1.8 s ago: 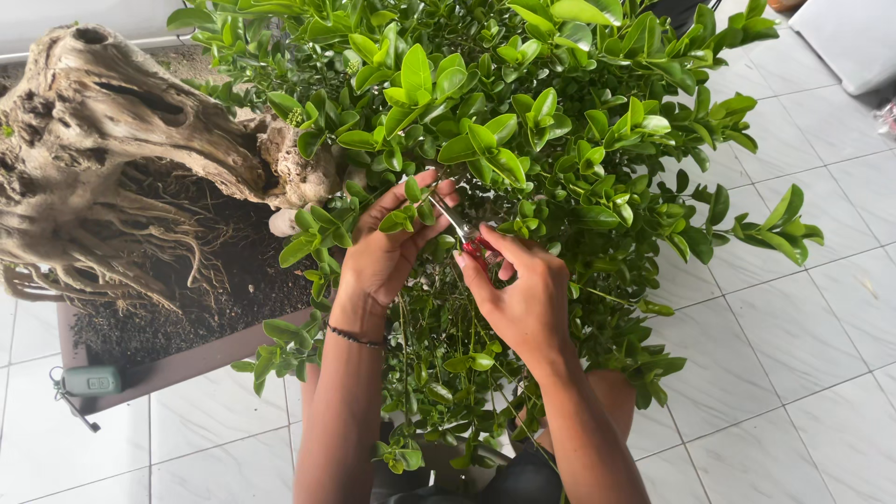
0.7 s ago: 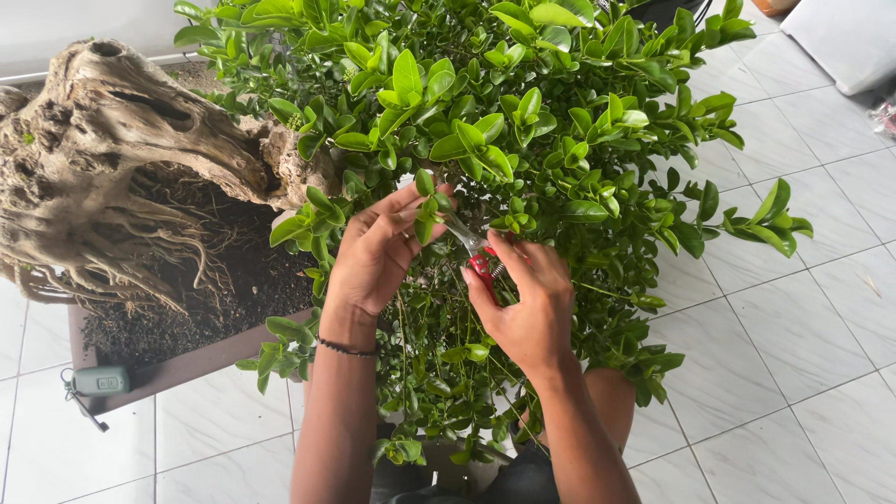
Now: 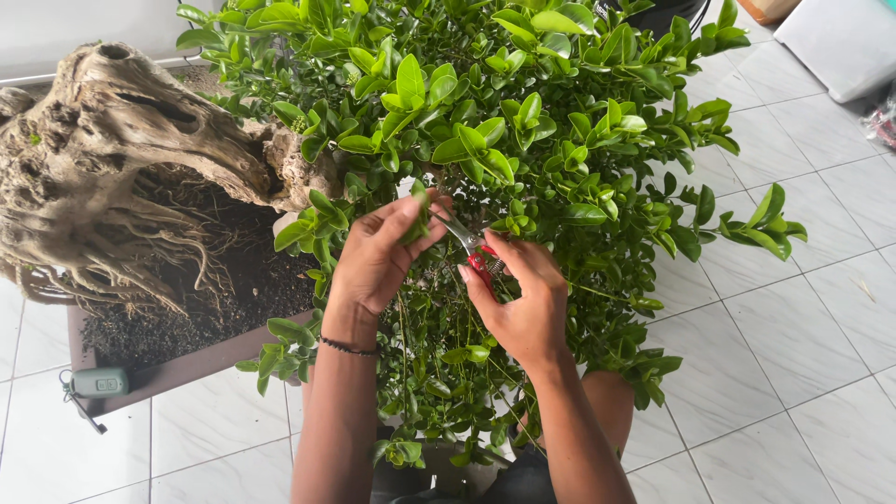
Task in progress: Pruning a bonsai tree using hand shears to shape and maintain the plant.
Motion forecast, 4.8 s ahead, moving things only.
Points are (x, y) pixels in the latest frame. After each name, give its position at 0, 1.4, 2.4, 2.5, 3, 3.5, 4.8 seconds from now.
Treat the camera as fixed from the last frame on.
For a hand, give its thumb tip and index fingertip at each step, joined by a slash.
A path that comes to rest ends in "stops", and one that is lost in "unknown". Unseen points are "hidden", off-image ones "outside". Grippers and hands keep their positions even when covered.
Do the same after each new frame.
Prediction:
left hand: (417, 207)/(433, 193) (417, 243)/(434, 198) (425, 225)/(438, 192) (420, 226)/(437, 190) stops
right hand: (462, 270)/(484, 232) (458, 267)/(479, 232) (465, 286)/(488, 248) (464, 282)/(484, 243) (461, 275)/(484, 236) (461, 278)/(478, 244) (481, 269)/(502, 238)

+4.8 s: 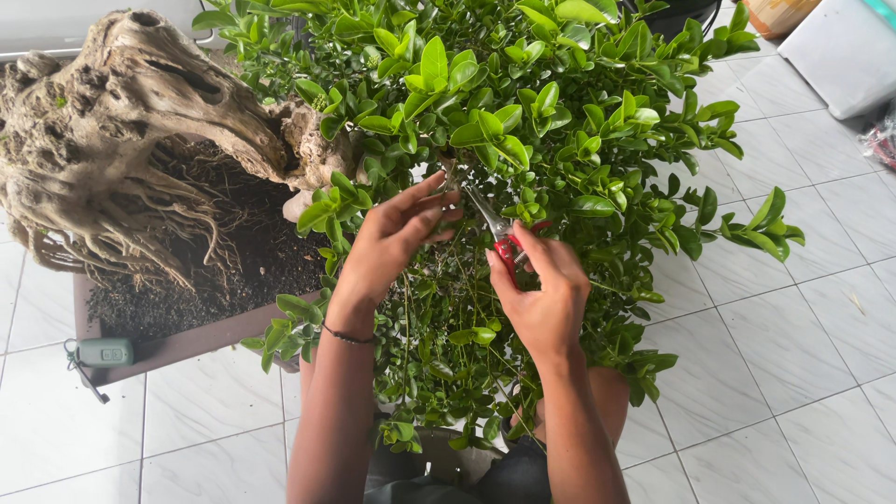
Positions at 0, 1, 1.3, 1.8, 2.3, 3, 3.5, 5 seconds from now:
red-handled pruning shears: (503, 235) (475, 250) (471, 247) (480, 256) (476, 256) (470, 252) (515, 287) (472, 218)
left hand: (435, 215)/(445, 176) (411, 204)/(427, 184) (416, 209)/(420, 185) (426, 203)/(424, 183) (420, 202)/(419, 179) (422, 206)/(419, 183) (379, 241)/(384, 213) (427, 255)/(414, 212)
right hand: (492, 255)/(514, 224) (467, 270)/(485, 235) (464, 265)/(480, 232) (473, 272)/(491, 244) (471, 273)/(484, 246) (464, 266)/(477, 240) (507, 308)/(524, 279) (468, 238)/(479, 203)

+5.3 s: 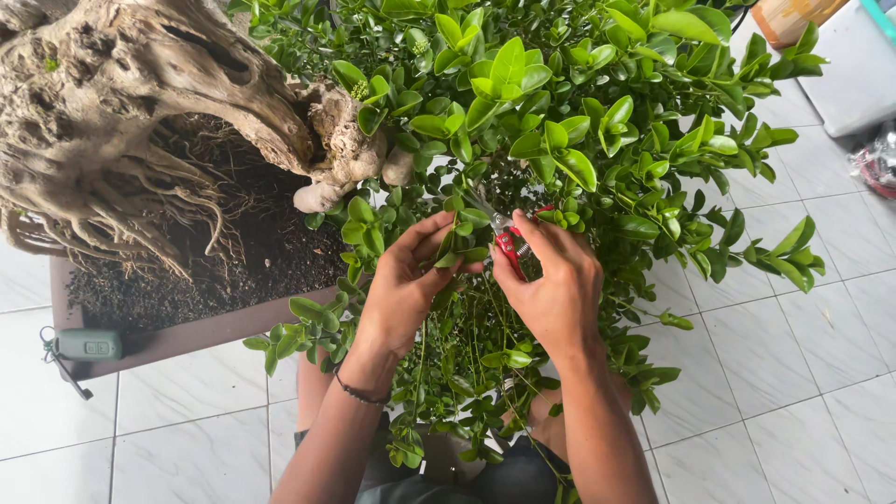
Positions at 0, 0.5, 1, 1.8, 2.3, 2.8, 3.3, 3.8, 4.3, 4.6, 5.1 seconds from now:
red-handled pruning shears: (503, 228) (514, 217) (515, 212) (510, 204) (513, 228) (504, 218) (500, 214) (504, 212) (504, 212) (511, 205) (510, 196)
left hand: (463, 262)/(455, 217) (461, 263)/(457, 217) (461, 276)/(460, 218) (462, 288)/(466, 223) (446, 258)/(453, 211) (449, 263)/(454, 216) (447, 253)/(458, 205) stops
right hand: (498, 249)/(512, 214) (504, 239)/(527, 205) (514, 238)/(528, 199) (511, 222)/(514, 188) (506, 245)/(522, 220) (500, 235)/(514, 206) (495, 227)/(515, 205) (495, 228)/(516, 204) (495, 224)/(512, 201) (504, 216)/(521, 191) (501, 212)/(519, 189)

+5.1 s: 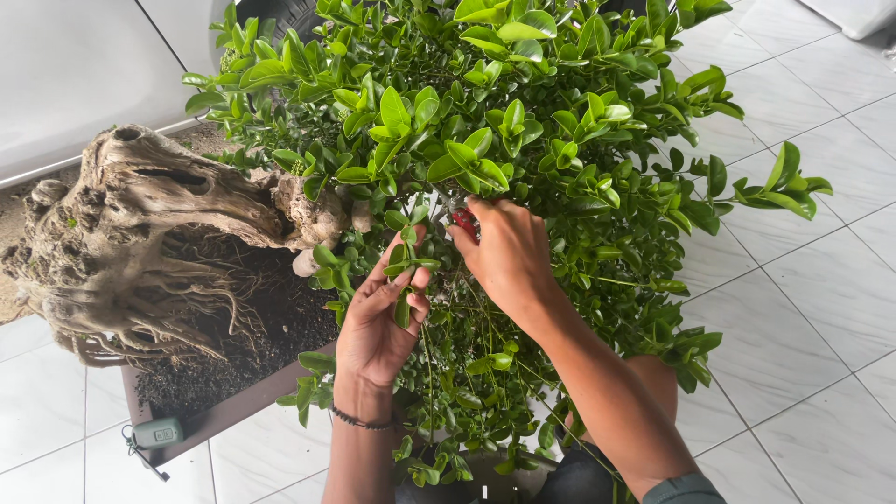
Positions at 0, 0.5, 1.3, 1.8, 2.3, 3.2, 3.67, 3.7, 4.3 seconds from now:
red-handled pruning shears: (458, 216) (458, 215) (470, 218) (448, 204) (454, 197) (453, 208) (461, 197) (459, 197) (454, 188)
left hand: (401, 281)/(407, 234) (384, 269)/(376, 263) (380, 276)/(382, 247) (396, 277)/(398, 231) (389, 274)/(394, 227) (371, 274)/(380, 229) (375, 268)/(385, 220) stops
right hand: (452, 232)/(466, 206) (451, 229)/(469, 207) (462, 234)/(482, 212) (451, 217)/(473, 225) (454, 207)/(476, 216) (453, 234)/(461, 221) (459, 208)/(485, 213) (457, 206)/(484, 212) (451, 191)/(482, 197)

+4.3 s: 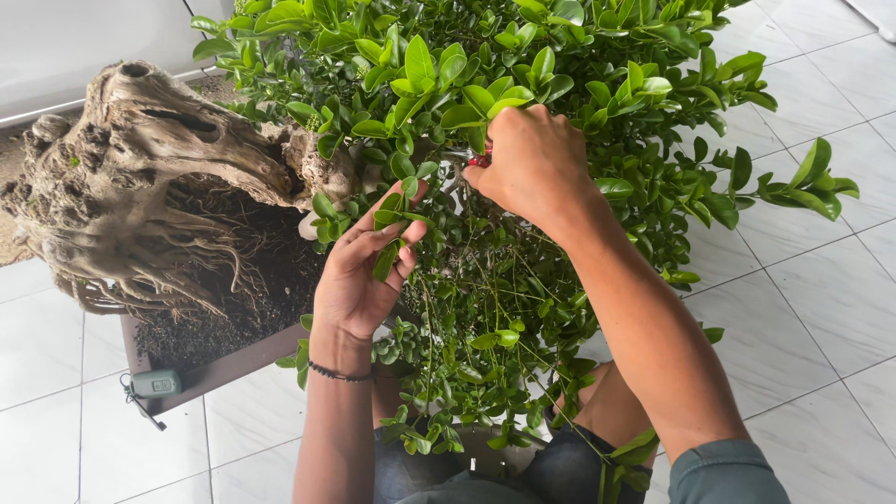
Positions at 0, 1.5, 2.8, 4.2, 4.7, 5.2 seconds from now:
red-handled pruning shears: (476, 158) (481, 170) (464, 211) (462, 229) (463, 238) (465, 229)
left hand: (389, 236)/(402, 187) (383, 241)/(394, 197) (381, 224)/(399, 205) (392, 225)/(409, 194) (397, 225)/(408, 200) (408, 217)/(413, 209)
right hand: (473, 161)/(504, 170) (477, 184)/(500, 191) (458, 227)/(468, 201) (457, 245)/(468, 214) (456, 256)/(463, 233) (457, 243)/(462, 222)

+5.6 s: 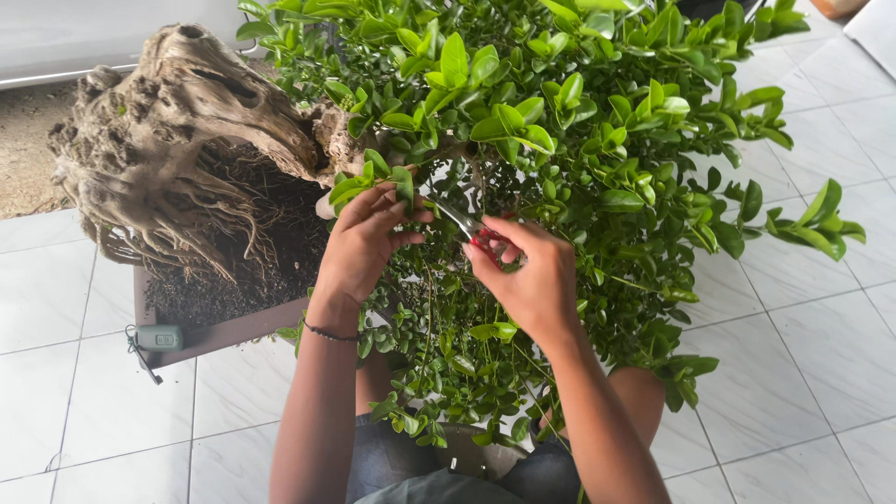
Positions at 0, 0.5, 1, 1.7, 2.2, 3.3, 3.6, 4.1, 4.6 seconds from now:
red-handled pruning shears: (476, 234) (462, 241) (465, 243) (471, 241) (483, 248) (484, 267) (482, 268) (477, 268) (484, 277)
left hand: (401, 205)/(413, 188) (390, 195)/(423, 196) (415, 238)/(429, 187) (404, 238)/(424, 188) (409, 258)/(422, 187) (421, 260)/(432, 190) (422, 261)/(434, 195) (426, 265)/(444, 205) (411, 271)/(424, 184)
right hand: (469, 249)/(481, 225) (453, 259)/(468, 225) (458, 259)/(473, 224) (467, 262)/(480, 226) (478, 271)/(491, 234) (484, 286)/(490, 247) (485, 290)/(488, 250) (477, 287)/(481, 250) (486, 297)/(491, 261)

